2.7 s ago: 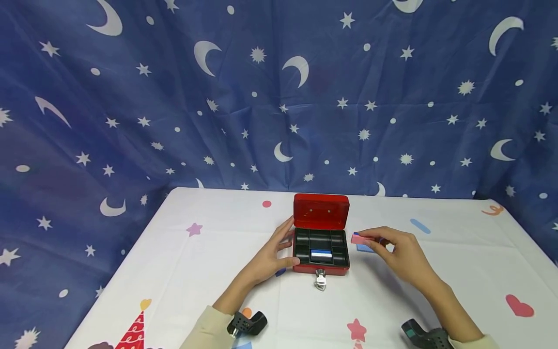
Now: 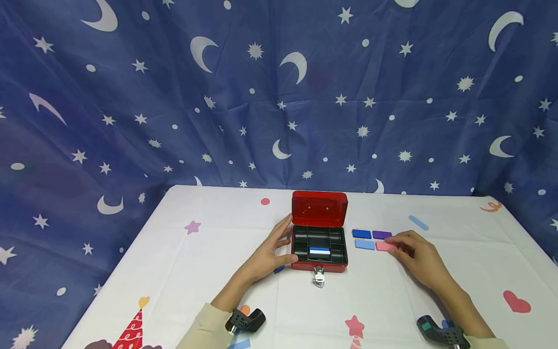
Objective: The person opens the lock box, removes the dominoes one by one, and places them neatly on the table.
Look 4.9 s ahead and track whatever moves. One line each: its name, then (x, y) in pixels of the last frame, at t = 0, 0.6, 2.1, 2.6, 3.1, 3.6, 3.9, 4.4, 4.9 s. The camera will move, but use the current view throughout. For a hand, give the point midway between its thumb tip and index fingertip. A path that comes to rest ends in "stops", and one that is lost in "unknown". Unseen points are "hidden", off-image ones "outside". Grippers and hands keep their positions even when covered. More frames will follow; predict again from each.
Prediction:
right hand: (387, 246) (388, 246) (364, 240) (338, 241) (318, 249) (318, 256) stops

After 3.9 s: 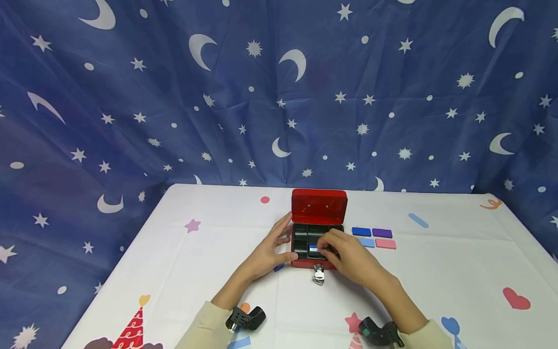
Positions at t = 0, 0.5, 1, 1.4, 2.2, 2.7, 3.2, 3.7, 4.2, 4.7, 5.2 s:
white domino: (315, 250) (315, 250) (315, 250) (315, 250) (316, 250) (316, 248) (325, 243) (328, 242) (330, 244) (350, 230) (365, 242)
right hand: (319, 254) (319, 254) (319, 254) (320, 254) (320, 254) (321, 250) (329, 245) (331, 243) (330, 245) (351, 231) (366, 243)

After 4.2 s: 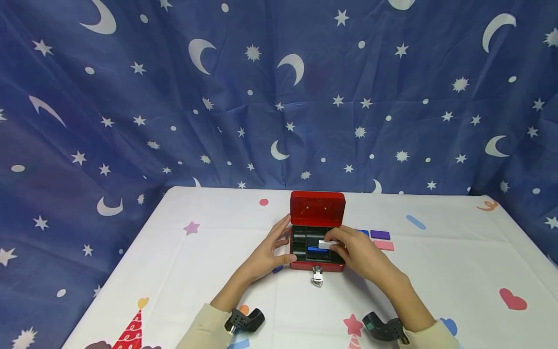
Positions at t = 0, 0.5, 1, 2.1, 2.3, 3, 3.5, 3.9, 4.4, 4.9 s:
white domino: (328, 245) (348, 231) (363, 243) (364, 256) stops
right hand: (328, 246) (349, 232) (364, 244) (365, 257) (365, 258) (366, 258) (368, 258) (367, 258) (367, 258) (366, 253)

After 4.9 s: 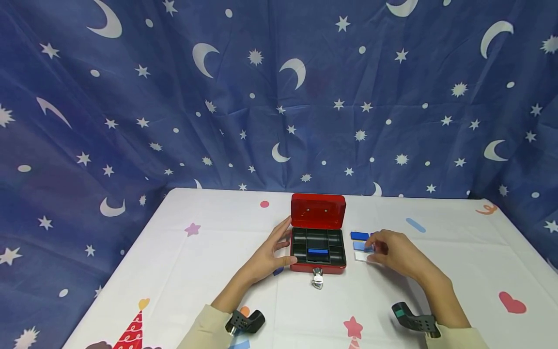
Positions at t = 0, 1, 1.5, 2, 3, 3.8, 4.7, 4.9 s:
right hand: (366, 255) (353, 243) (346, 243) (336, 250) (323, 256) stops

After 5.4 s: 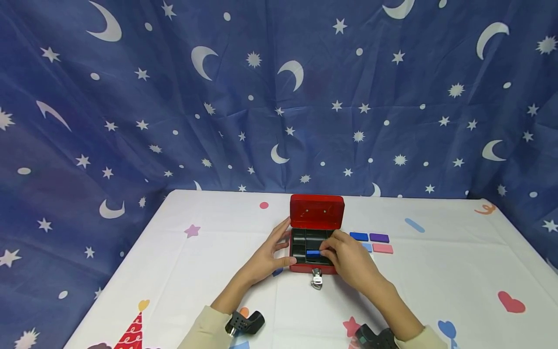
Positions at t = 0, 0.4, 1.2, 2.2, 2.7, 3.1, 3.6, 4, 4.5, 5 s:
blue domino: (316, 252) (324, 246) (323, 248) (337, 240) (369, 245) (381, 252) (387, 258) (385, 260) (384, 259) hidden
right hand: (321, 254) (330, 248) (328, 248) (343, 242) (375, 246) (386, 253) (392, 258) stops

